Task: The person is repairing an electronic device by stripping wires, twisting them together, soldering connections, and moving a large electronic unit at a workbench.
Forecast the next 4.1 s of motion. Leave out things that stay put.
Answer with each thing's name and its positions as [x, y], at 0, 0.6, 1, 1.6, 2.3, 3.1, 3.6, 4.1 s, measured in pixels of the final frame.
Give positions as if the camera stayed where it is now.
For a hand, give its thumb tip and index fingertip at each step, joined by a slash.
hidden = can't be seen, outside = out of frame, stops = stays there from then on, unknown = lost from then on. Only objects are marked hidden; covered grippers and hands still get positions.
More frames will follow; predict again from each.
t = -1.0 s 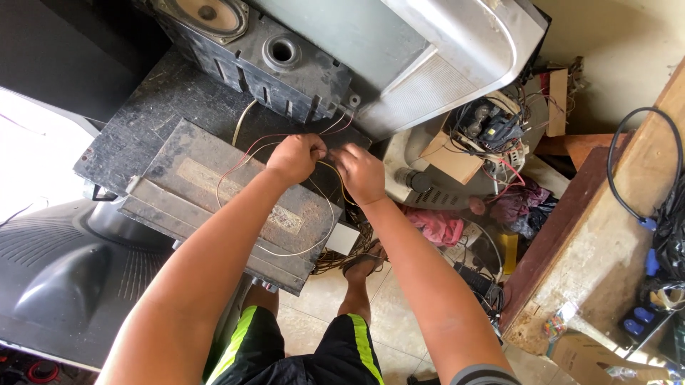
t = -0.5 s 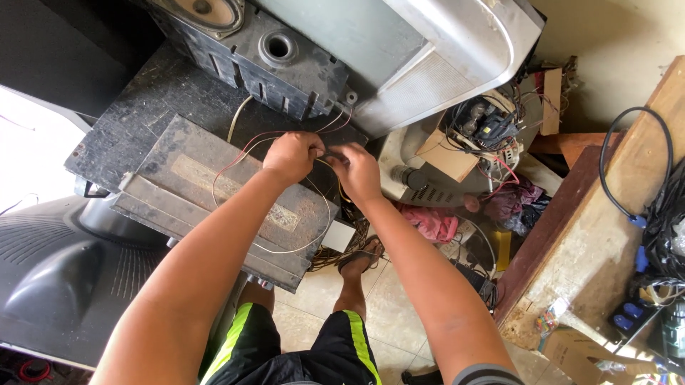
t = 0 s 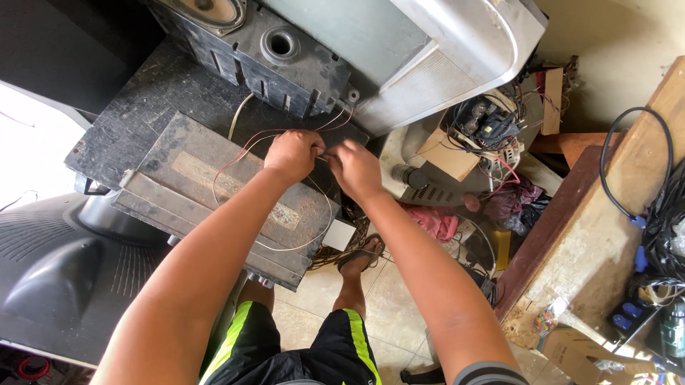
thin red and white wires: [244, 150] [256, 149] [231, 174] [243, 178] [232, 186] [241, 156] [237, 149] [237, 149]
yellow wire: [339, 184] [342, 179] [336, 175] [336, 157] [337, 150] [350, 173] [335, 170] [328, 167]
thin black wire: hidden hidden [396, 276] [396, 276] [410, 270] [429, 260] [430, 260] [432, 266]
left hand: [314, 151]/[317, 152] [326, 152]/[325, 154] [296, 170]/[299, 166] [124, 235]/[122, 230] [158, 303]/[157, 279] [318, 188]/[315, 187] [354, 211]/[363, 199] [357, 199]/[356, 197]
right hand: [328, 159]/[329, 155] [333, 154]/[336, 159] [350, 171]/[356, 166] [361, 193]/[369, 178] [369, 165]/[369, 159] [374, 199]/[375, 195] [362, 210]/[360, 211] [366, 205]/[366, 198]

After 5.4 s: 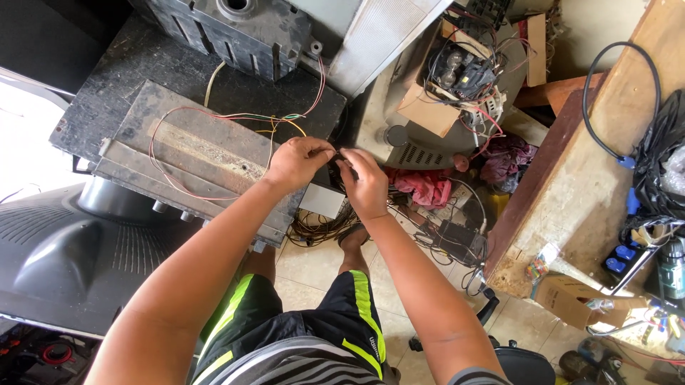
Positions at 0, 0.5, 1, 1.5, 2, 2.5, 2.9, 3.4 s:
thin black wire: [407, 219] [349, 186] [343, 186] [339, 195] [343, 202] [308, 257] hidden hidden
long grey cable: [100, 170] [100, 170] [100, 170] [100, 170] [100, 170] [12, 178] [139, 100] [132, 97]
left hand: [330, 155]/[332, 151] [333, 158]/[334, 152] [334, 155]/[334, 151] [338, 159]/[338, 154] [129, 172]/[160, 176] [51, 159]/[55, 164] [110, 77]/[123, 82] [122, 43]/[144, 56]
right hand: [340, 160]/[342, 150] [341, 159]/[340, 160] [342, 161]/[339, 155] [342, 162]/[341, 165] [351, 181]/[358, 174] [306, 272]/[317, 266] [8, 275]/[84, 193] [38, 127]/[64, 108]

